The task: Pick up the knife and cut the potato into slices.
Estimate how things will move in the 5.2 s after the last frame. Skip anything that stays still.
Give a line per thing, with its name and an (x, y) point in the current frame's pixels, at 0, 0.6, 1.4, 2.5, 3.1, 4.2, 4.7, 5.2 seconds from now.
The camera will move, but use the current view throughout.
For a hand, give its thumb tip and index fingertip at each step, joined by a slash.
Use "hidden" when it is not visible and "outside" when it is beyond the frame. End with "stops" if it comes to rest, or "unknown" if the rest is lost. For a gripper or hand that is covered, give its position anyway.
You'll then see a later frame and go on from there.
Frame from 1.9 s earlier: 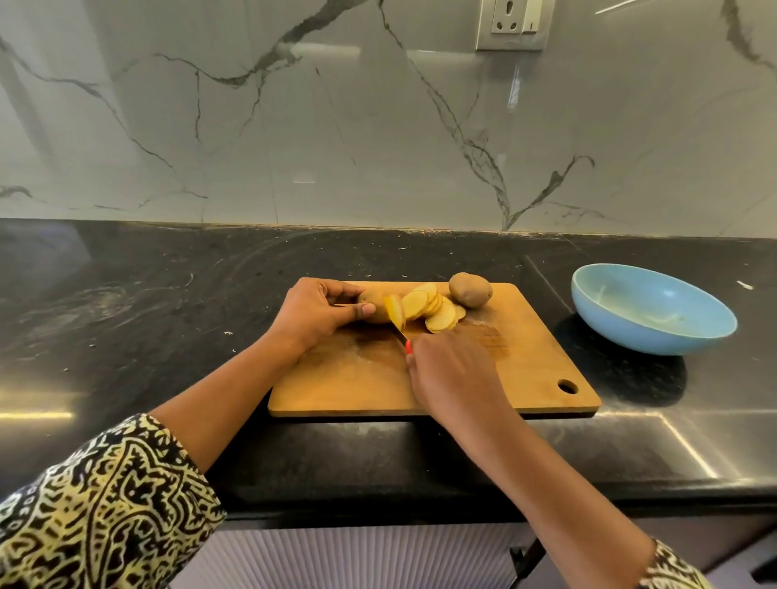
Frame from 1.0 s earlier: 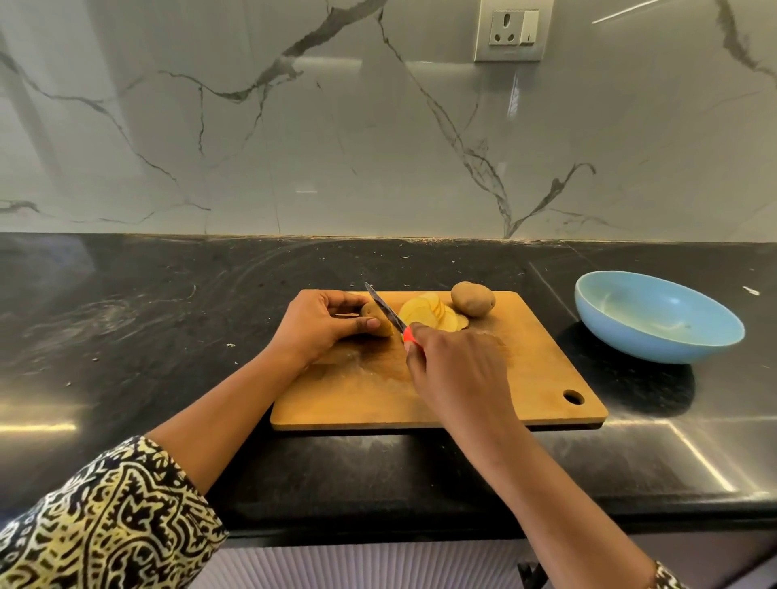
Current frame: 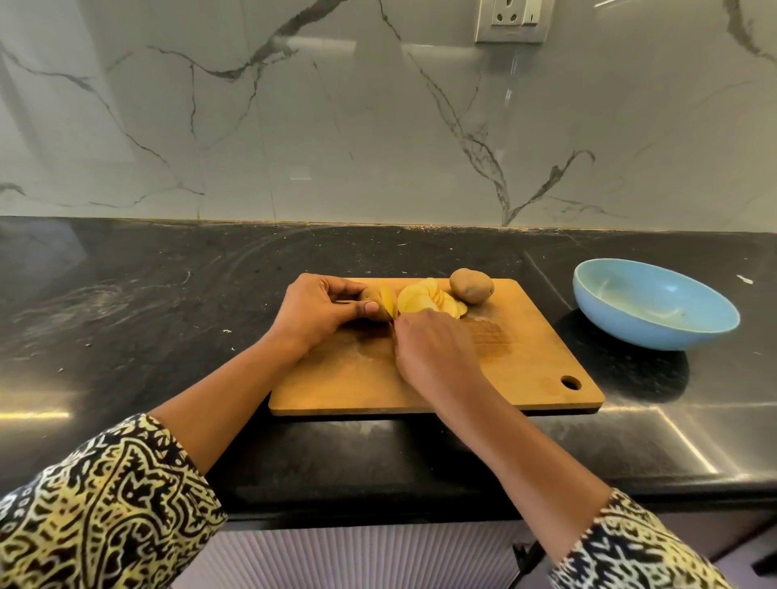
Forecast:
knife with red handle: (392, 325) (416, 333) (430, 309) (410, 317) (402, 312) (419, 314) (399, 310) (393, 299)
left hand: (376, 305)/(369, 290) (369, 305)/(363, 285) (385, 315)/(379, 268) (372, 310)/(364, 282) (377, 312)/(364, 287) stops
right hand: (391, 330)/(392, 330) (415, 328)/(417, 336) (430, 305)/(432, 290) (405, 315)/(408, 287) (399, 310)/(400, 311) (416, 311)/(418, 313) (396, 309)/(394, 299) (396, 300)/(397, 311)

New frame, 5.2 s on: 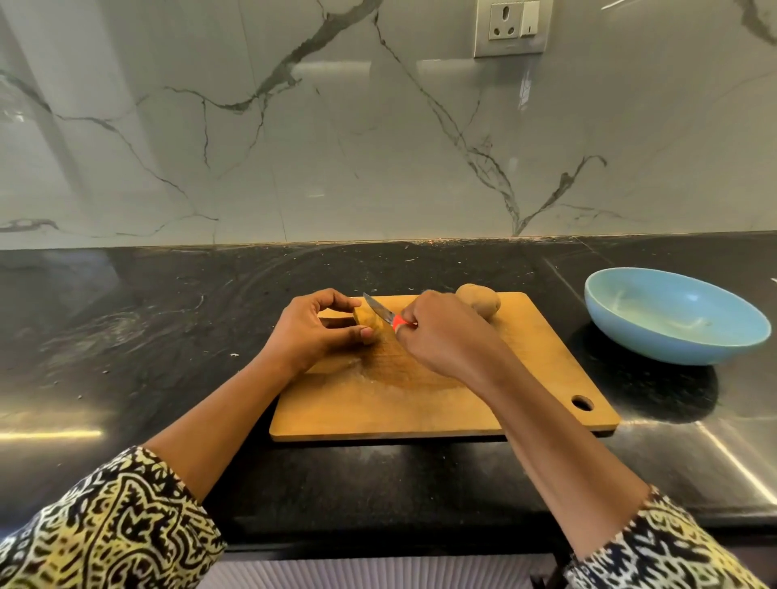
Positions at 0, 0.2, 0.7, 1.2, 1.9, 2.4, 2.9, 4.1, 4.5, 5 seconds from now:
knife with red handle: (393, 319) (392, 323) (407, 359) (405, 329) (390, 319) (383, 315) (396, 361) (382, 317) (377, 334) (402, 362)
left hand: (374, 332)/(364, 310) (375, 334)/(364, 311) (376, 332)/(363, 307) (371, 332)/(362, 307) (371, 330)/(364, 306) (374, 332)/(365, 308) (373, 330)/(360, 307) (366, 324)/(363, 305) stops
right hand: (396, 321)/(399, 331) (394, 322)/(400, 333) (407, 359)/(412, 358) (405, 322)/(405, 319) (390, 316)/(392, 319) (384, 321)/(389, 328) (394, 370)/(400, 367) (381, 324)/(384, 326) (373, 339)/(380, 333) (403, 364)/(411, 370)

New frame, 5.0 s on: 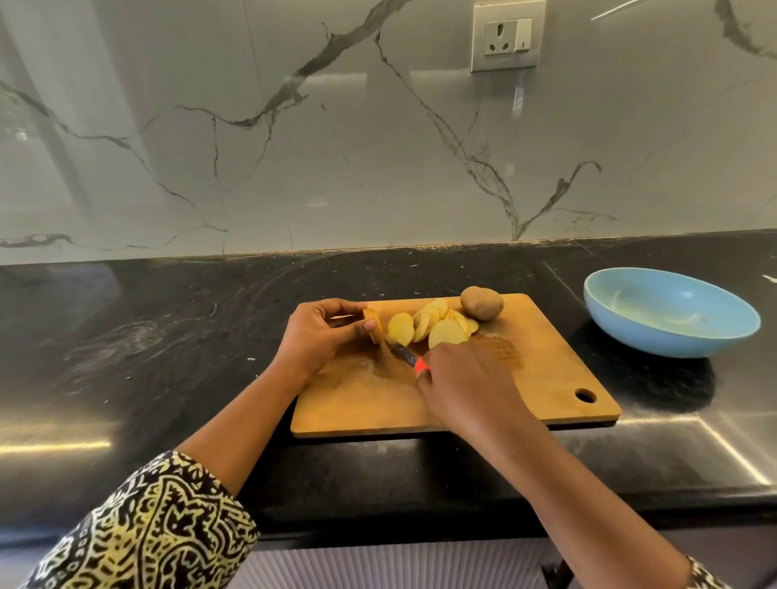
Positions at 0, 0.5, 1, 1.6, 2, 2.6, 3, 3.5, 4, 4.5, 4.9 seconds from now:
knife with red handle: (414, 361) (400, 327) (386, 319) (382, 330) (378, 333) (391, 363) (421, 341) (535, 296) (575, 301) (622, 309) (631, 305)
pile of potato slices: (443, 324) (443, 324) (443, 324) (443, 324) (443, 324) (443, 324) (443, 324) (453, 334) (500, 349) (545, 339) (528, 342)
left hand: (373, 323)/(368, 307) (375, 326)/(370, 305) (375, 325)/(371, 308) (373, 324)/(369, 305) (373, 323)/(367, 305) (367, 325)/(361, 309) (351, 324)/(357, 307) (423, 343)/(408, 302) (488, 357)/(460, 309) (550, 347)/(500, 315) (464, 307)/(432, 290)
right hand: (415, 362)/(422, 368) (395, 324)/(400, 330) (380, 332)/(387, 323) (379, 339)/(384, 331) (376, 337)/(378, 328) (391, 368)/(396, 372) (420, 340)/(422, 342) (536, 299)/(531, 298) (580, 302)/(554, 308) (624, 307)/(598, 310) (632, 304)/(608, 311)

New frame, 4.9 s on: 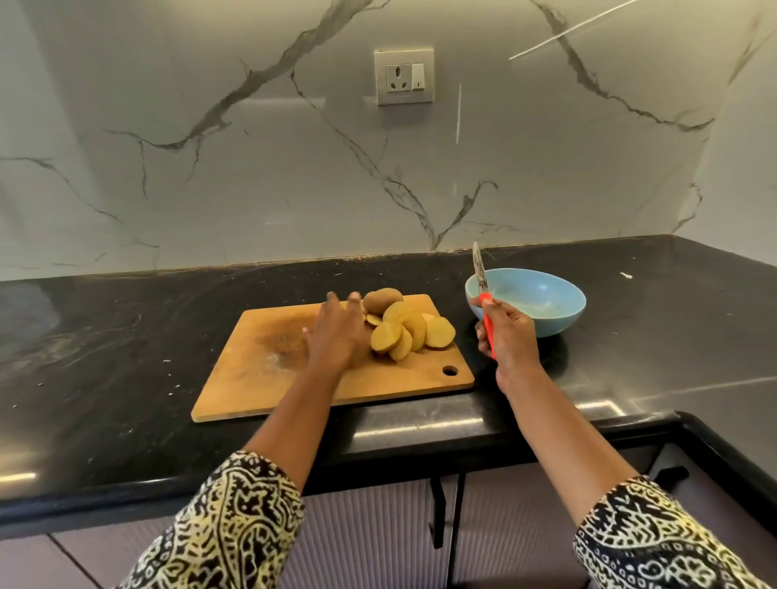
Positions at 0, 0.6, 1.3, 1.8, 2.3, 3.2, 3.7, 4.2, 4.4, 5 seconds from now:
knife with red handle: (484, 295) (444, 307) (417, 254) (360, 263) (335, 297) (330, 324) (321, 310) (349, 334) (340, 316) (323, 314)
whole brown potato: (382, 301) (382, 301) (387, 297) (287, 320) stops
pile of potato slices: (409, 330) (411, 333) (388, 315) stops
left hand: (360, 305)/(337, 292) (392, 321)/(375, 313) (387, 300)/(387, 289) (287, 319)/(309, 290) (306, 299)/(295, 304) (294, 326)/(294, 298) (292, 328)/(294, 300) (290, 329)/(288, 299) stops
right hand: (484, 294)/(469, 302) (446, 304)/(432, 324) (419, 254)/(409, 266) (359, 263)/(353, 275) (329, 293)/(325, 312) (325, 322)/(328, 305) (325, 311)/(327, 318) (347, 332)/(353, 337) (339, 313)/(342, 316) (318, 313)/(323, 316)

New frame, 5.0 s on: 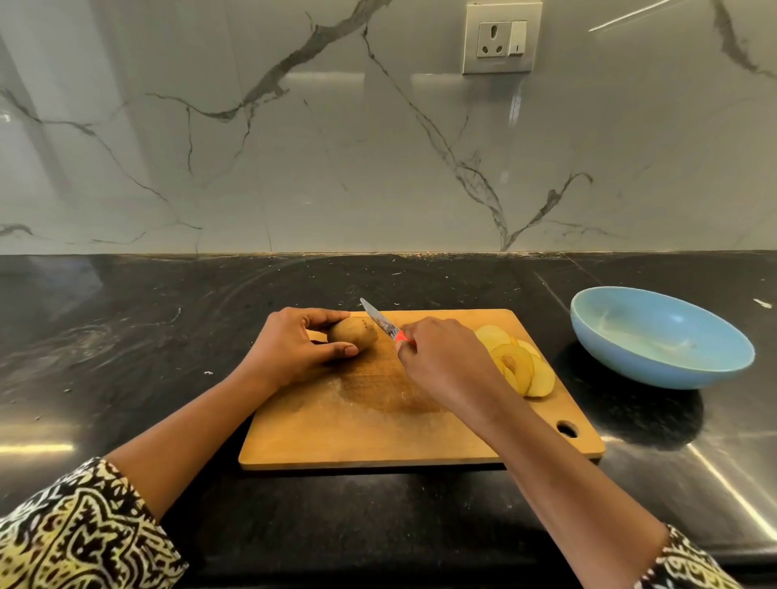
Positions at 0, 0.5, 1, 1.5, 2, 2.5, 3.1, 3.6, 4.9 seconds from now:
knife with red handle: (396, 334) (387, 357) (403, 338) (384, 343) (426, 346) (418, 335) (473, 324) (456, 322) (411, 351)
small round potato slice: hidden hidden hidden hidden (416, 330) (398, 325) (424, 302) (463, 347) (463, 347)
left hand: (353, 347)/(348, 311) (356, 348)/(347, 309) (353, 345)/(347, 311) (353, 347)/(348, 312) (353, 343)/(347, 309) (356, 347)/(351, 304) (410, 305)/(416, 293) (346, 332)/(339, 297) (361, 345)/(357, 309)
right hand: (393, 333)/(394, 334) (388, 364)/(391, 363) (400, 338)/(400, 326) (382, 341)/(385, 339) (419, 349)/(425, 351) (425, 336)/(425, 293) (475, 323)/(483, 283) (455, 324)/(466, 286) (406, 347)/(405, 322)

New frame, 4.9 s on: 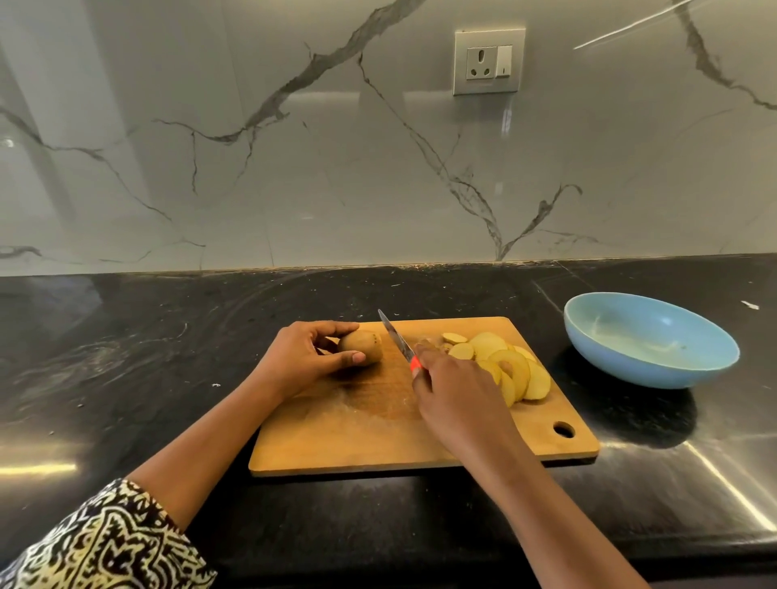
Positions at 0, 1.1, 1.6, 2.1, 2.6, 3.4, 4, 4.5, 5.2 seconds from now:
knife with red handle: (412, 358) hidden (414, 371) (394, 354) (382, 348) (423, 367) (386, 359) (371, 344) (409, 377)
left hand: (363, 355)/(359, 320) (369, 359)/(358, 327) (361, 357)/(354, 325) (358, 358)/(351, 328) (360, 357)/(353, 327) (353, 354)/(345, 325) (358, 358)/(350, 327) stops
right hand: (407, 354)/(405, 331) (385, 348)/(386, 347) (405, 371)/(403, 354) (388, 352)/(384, 336) (383, 351)/(383, 348) (422, 378)/(423, 383) (376, 359)/(379, 334) (374, 344)/(377, 343) (404, 384)/(410, 388)

